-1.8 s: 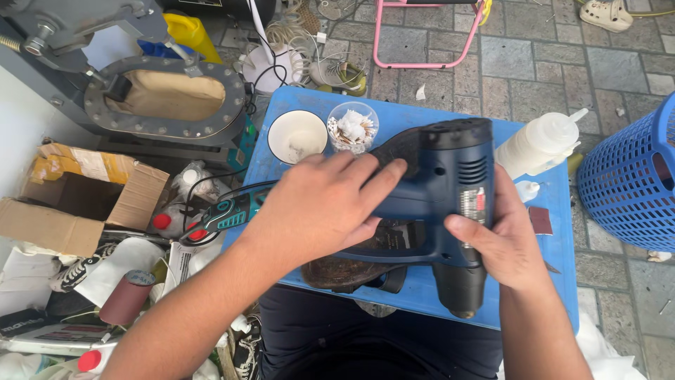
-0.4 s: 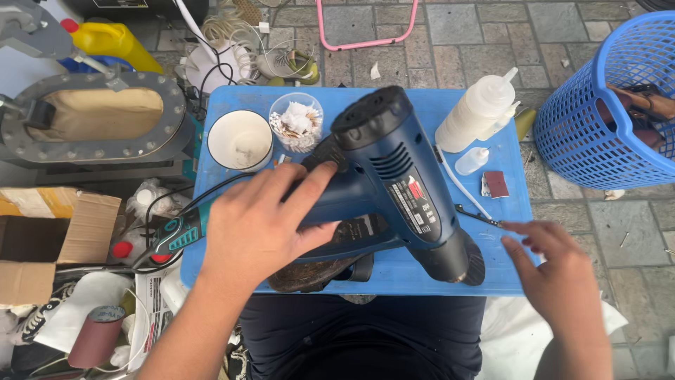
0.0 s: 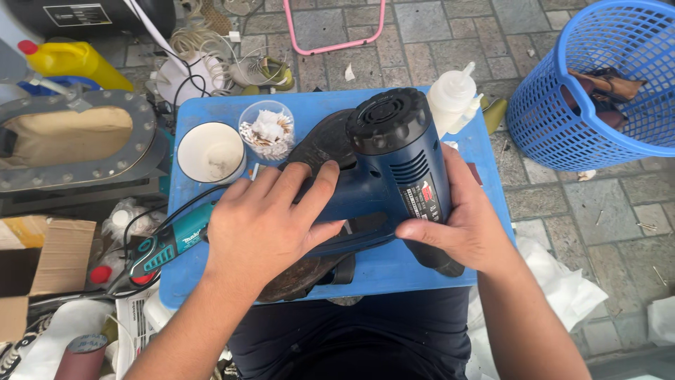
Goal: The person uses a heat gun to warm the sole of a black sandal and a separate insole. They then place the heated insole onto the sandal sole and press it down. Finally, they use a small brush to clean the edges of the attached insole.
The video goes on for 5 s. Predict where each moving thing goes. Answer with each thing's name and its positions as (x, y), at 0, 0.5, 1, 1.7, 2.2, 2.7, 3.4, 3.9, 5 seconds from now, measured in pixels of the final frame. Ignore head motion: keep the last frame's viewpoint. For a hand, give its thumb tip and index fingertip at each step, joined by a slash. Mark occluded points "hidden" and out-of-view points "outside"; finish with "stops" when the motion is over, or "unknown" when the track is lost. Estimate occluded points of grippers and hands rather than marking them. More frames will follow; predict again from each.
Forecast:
dark blue heat gun: (380, 190) (439, 172) (463, 183) (468, 182) (454, 152) (486, 183) (471, 176) (482, 172) (487, 179)
teal rotary tool: (174, 241) (174, 241) (174, 241) (220, 218) (225, 250) (216, 216) (204, 236) stops
black sandal with worn brown sole: (306, 274) (306, 274) (337, 239) (323, 245) (323, 245) (323, 245) (323, 245) (333, 232) (325, 217)
left hand: (334, 228)/(330, 166) (360, 241)/(339, 204) (326, 281)/(299, 221) (238, 221)/(215, 192) (244, 259)/(228, 226) (234, 225)/(205, 195) (285, 254)/(269, 224) (313, 285)/(277, 214) (324, 270)/(264, 215)
right hand: (400, 234)/(416, 140) (444, 215)/(473, 145) (469, 214)/(490, 155) (470, 219)/(486, 174) (459, 194)/(476, 153) (482, 221)/(492, 154) (467, 215)/(480, 167) (475, 216)/(478, 165) (474, 221)/(497, 174)

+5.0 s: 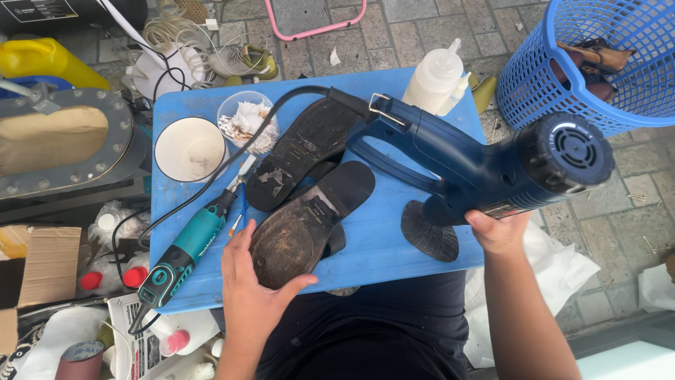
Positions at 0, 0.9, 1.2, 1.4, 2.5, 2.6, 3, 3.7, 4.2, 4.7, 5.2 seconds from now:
dark blue heat gun: (480, 171) (480, 166) (468, 171) (469, 160) (467, 170) (461, 172) (487, 168) (487, 176) (500, 179) stops
black sandal with worn brown sole: (310, 222) (311, 249) (318, 242) (319, 212) stops
left hand: (314, 276)/(247, 222) (313, 220)/(303, 202) (304, 221)/(298, 205) (298, 225)/(291, 211) (283, 222)/(279, 206) (283, 222)/(279, 207) (283, 222)/(277, 207) (280, 225)/(274, 211) (284, 230)/(273, 226) (449, 302)/(432, 239) (438, 302)/(420, 244)
right hand: (468, 216)/(490, 165) (464, 215)/(480, 159) (464, 218)/(475, 163) (459, 211)/(474, 156) (458, 217)/(481, 170) (451, 219)/(469, 166) (484, 214)/(484, 171) (486, 218)/(486, 184) (503, 222)/(505, 179) (496, 219)/(506, 177) (490, 219)/(501, 178)

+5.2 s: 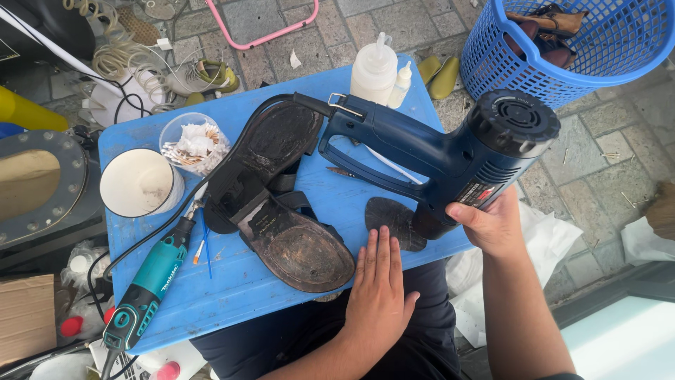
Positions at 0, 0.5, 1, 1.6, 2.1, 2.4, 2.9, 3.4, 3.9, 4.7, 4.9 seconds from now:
dark blue heat gun: (451, 161) (424, 146) (418, 155) (457, 160) (415, 146) (427, 155) (459, 158) (449, 158) (418, 151) (434, 175) (454, 172)
left hand: (418, 297)/(391, 241) (411, 302)/(394, 252) (408, 309)/(395, 274) (430, 295)/(401, 233) (427, 329)/(416, 280) (406, 310)/(393, 287) (425, 287)/(396, 226) (425, 300)/(390, 238) (419, 314)/(393, 258) (406, 299)/(376, 257) (410, 291)/(383, 242)
right hand: (450, 209)/(456, 164) (419, 197)/(433, 148) (415, 209)/(423, 160) (448, 210)/(463, 164) (407, 197)/(426, 144) (433, 207)/(430, 160) (461, 205)/(470, 154) (456, 207)/(458, 164) (410, 197)/(428, 148) (437, 225)/(435, 166) (456, 225)/(456, 178)

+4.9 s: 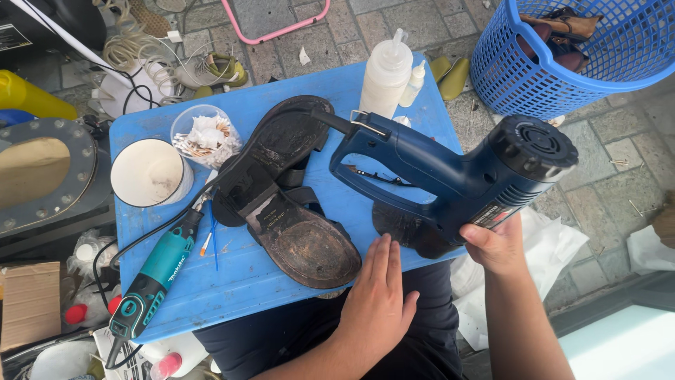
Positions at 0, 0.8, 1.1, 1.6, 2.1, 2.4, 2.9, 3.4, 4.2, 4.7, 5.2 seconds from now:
dark blue heat gun: (466, 177) (429, 154) (415, 154) (455, 169) (479, 172) (479, 172) (483, 170) (448, 158) (418, 153) (460, 184) (451, 160)
left hand: (416, 296)/(391, 245) (429, 308)/(414, 262) (427, 313)/(414, 286) (387, 277)/(381, 245) (424, 282)/(406, 223) (421, 286)/(404, 226) (419, 290)/(401, 230) (419, 303)/(409, 245) (443, 330)/(448, 294) (420, 304)/(408, 267) (429, 299)/(416, 242)
right hand: (467, 231)/(467, 183) (418, 202)/(438, 155) (407, 204)/(426, 156) (450, 223)/(462, 170) (470, 225)/(489, 172) (472, 225)/(492, 172) (474, 223)/(494, 173) (437, 207)/(457, 163) (411, 202)/(430, 154) (456, 239)/(471, 182) (442, 213)/(461, 171)

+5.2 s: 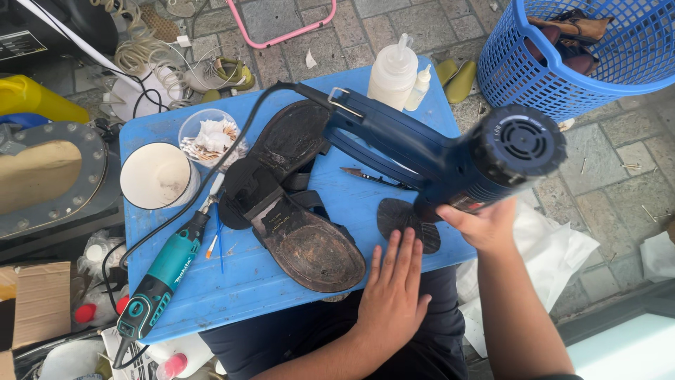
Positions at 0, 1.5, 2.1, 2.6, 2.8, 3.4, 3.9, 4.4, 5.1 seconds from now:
dark blue heat gun: (451, 160) (424, 155) (465, 171) (477, 164) (473, 159) (289, 214) (289, 241) (347, 231) (285, 223)
left hand: (430, 299)/(417, 242) (423, 301)/(414, 272) (431, 294)/(408, 236) (440, 288)/(410, 221) (440, 342)/(419, 277) (246, 256)/(244, 249) (248, 261)/(245, 253) (271, 285)/(263, 265) (246, 274)/(235, 254)
right hand: (442, 213)/(461, 172) (413, 204)/(429, 162) (459, 223)/(475, 175) (466, 218)/(484, 173) (467, 220)/(477, 173) (296, 274)/(300, 190) (306, 304)/(308, 217) (344, 294)/(371, 193) (292, 282)/(298, 203)

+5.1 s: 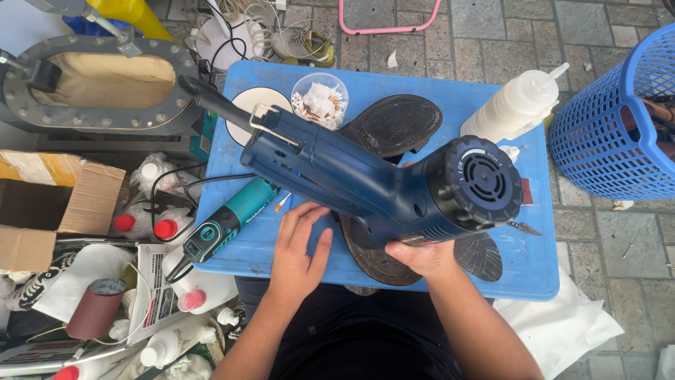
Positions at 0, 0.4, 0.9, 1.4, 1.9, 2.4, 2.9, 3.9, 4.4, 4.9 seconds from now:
dark blue heat gun: (395, 195) (433, 234) (456, 210) (394, 181) (402, 223) (478, 222) (449, 193) (424, 231) (486, 217) (450, 175)
left hand: (329, 232)/(324, 210) (335, 233)/(327, 210) (342, 234)/(335, 208) (330, 226)/(324, 203) (330, 227)/(321, 204) (388, 281)/(391, 242) (386, 283)/(384, 247) (339, 245)/(339, 237) (398, 292)/(393, 244) (348, 203)/(314, 183)
right hand: (387, 250)/(411, 181) (426, 291)/(448, 211) (441, 259)/(483, 189) (387, 235)/(405, 192) (404, 280)/(427, 204) (454, 274)/(495, 205) (439, 247)/(470, 194) (425, 287)/(439, 209) (465, 269)/(507, 198) (459, 230)/(462, 162)

